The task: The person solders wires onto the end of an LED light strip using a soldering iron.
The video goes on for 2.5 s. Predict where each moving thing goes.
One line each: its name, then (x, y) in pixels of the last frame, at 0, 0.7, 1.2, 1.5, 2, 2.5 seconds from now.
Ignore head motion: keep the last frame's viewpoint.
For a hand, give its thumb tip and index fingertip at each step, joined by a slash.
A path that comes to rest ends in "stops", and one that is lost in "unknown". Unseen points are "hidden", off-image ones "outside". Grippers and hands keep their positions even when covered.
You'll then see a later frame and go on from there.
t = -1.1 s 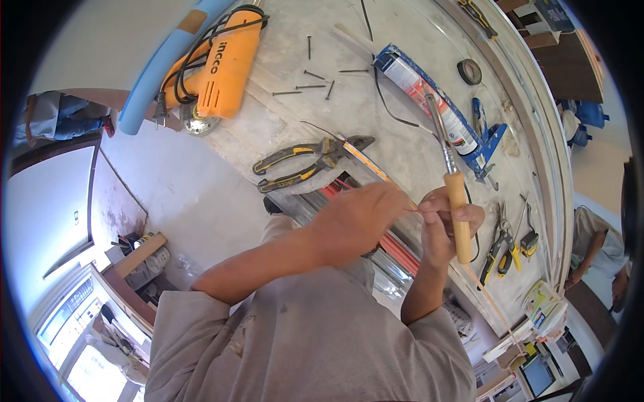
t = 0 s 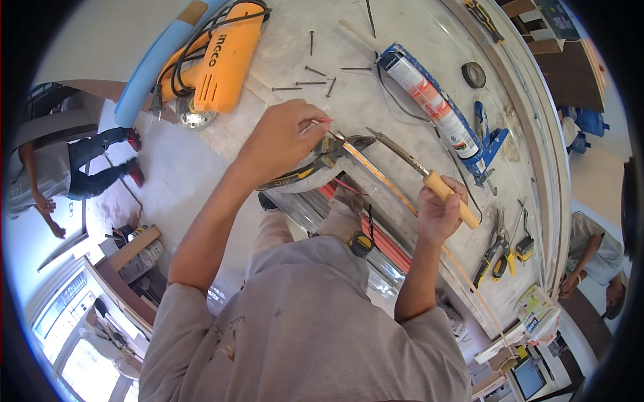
short thin red wire: (323, 123) (347, 124) (337, 142) (335, 137) (339, 139) (316, 127)
left hand: (321, 123)/(317, 116) (342, 134)/(328, 129) (334, 145)/(334, 140) (333, 138)/(328, 134) (335, 139)/(337, 134) (314, 128)/(311, 124)

